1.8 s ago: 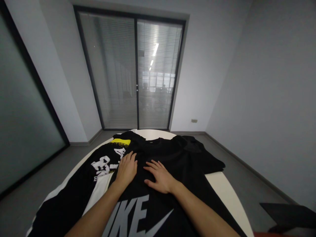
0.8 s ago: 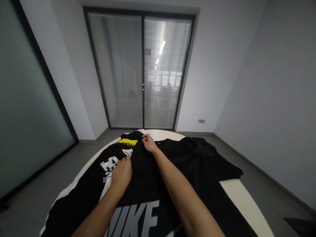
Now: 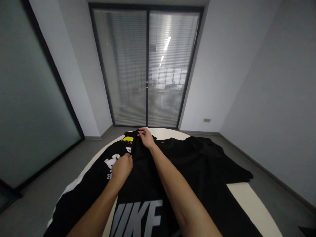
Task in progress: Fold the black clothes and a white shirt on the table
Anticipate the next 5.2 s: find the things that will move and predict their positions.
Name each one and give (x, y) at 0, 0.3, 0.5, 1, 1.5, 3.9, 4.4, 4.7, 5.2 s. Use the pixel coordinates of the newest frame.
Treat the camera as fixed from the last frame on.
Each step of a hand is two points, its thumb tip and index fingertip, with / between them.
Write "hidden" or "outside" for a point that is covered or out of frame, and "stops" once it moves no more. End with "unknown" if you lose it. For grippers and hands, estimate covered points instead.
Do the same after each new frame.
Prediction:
black Nike T-shirt: (170, 188) (170, 189) (169, 189) (170, 192) (171, 191) (170, 189) (177, 190) stops
left hand: (130, 157)/(129, 159) (129, 157)/(130, 161) (130, 157)/(130, 160) (133, 157)/(135, 152) (138, 161)/(136, 153) (145, 161)/(141, 159) (164, 181)/(159, 176) (154, 174)/(155, 167) (155, 172)/(154, 159)
right hand: (141, 135)/(139, 130) (141, 142)/(141, 136) (141, 147)/(145, 141) (136, 182)/(136, 167) (140, 186)/(141, 168) (144, 149)/(144, 142) (154, 151)/(155, 138) (157, 152)/(158, 141) (157, 163)/(160, 154)

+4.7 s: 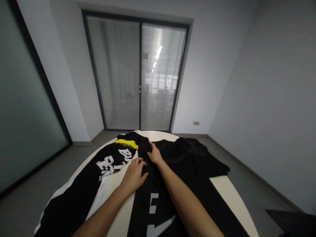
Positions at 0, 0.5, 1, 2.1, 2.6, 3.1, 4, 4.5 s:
left hand: (146, 173)/(147, 166) (147, 171)/(146, 159) (143, 171)/(140, 167) (144, 173)/(140, 177) (147, 164)/(147, 169) (149, 174)/(151, 168) (157, 185)/(155, 169) (152, 191)/(158, 182)
right hand: (149, 153)/(150, 142) (149, 163)/(152, 155) (150, 159)/(152, 154) (136, 216)/(129, 211) (144, 204)/(139, 198) (152, 211)/(145, 209) (159, 173)/(158, 168) (152, 156)/(155, 160)

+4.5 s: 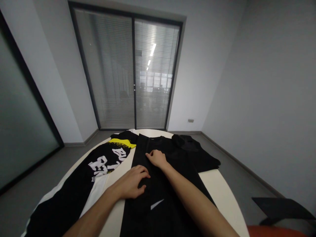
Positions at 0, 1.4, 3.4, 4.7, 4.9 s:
left hand: (146, 188)/(152, 179) (159, 189)/(159, 175) unknown
right hand: (147, 154)/(150, 157) (155, 156)/(153, 151) unknown

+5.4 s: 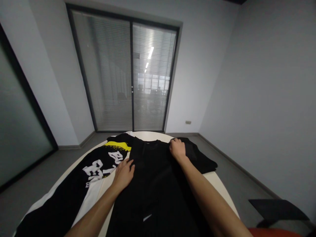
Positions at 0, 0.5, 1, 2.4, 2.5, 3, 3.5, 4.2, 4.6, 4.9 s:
black Nike T-shirt: (156, 187) (157, 185) (149, 185) (150, 188) stops
left hand: (132, 165)/(132, 160) (131, 172)/(138, 164) (130, 171)/(131, 161) (146, 186)/(145, 169) stops
right hand: (172, 145)/(170, 144) (133, 151)/(138, 149) (127, 149)/(127, 149) (174, 151)/(178, 146) (176, 151)/(178, 145) (178, 149)/(175, 144) (170, 155)/(162, 144) (166, 154)/(166, 153) (168, 149)/(168, 149) (160, 158)/(162, 151)

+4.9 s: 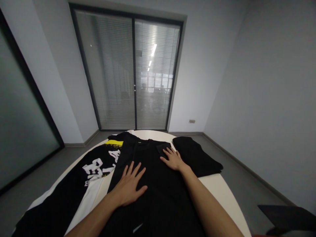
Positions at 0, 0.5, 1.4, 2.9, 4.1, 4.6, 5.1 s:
right hand: (161, 157)/(163, 150) (160, 160)/(159, 152) (170, 155)/(173, 160) (149, 157)/(145, 149) unknown

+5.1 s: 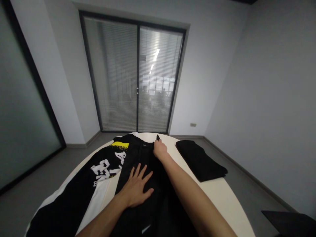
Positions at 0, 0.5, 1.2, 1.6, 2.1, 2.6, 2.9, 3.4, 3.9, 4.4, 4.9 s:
right hand: (156, 148)/(156, 144) (144, 161)/(147, 153) (153, 160)/(156, 156) (165, 154)/(164, 153) (168, 158)/(172, 154) (165, 158)/(167, 159) (175, 154)/(177, 154) (172, 155)/(173, 151) (153, 156)/(150, 149) (155, 160)/(156, 155) (154, 167)/(155, 159)

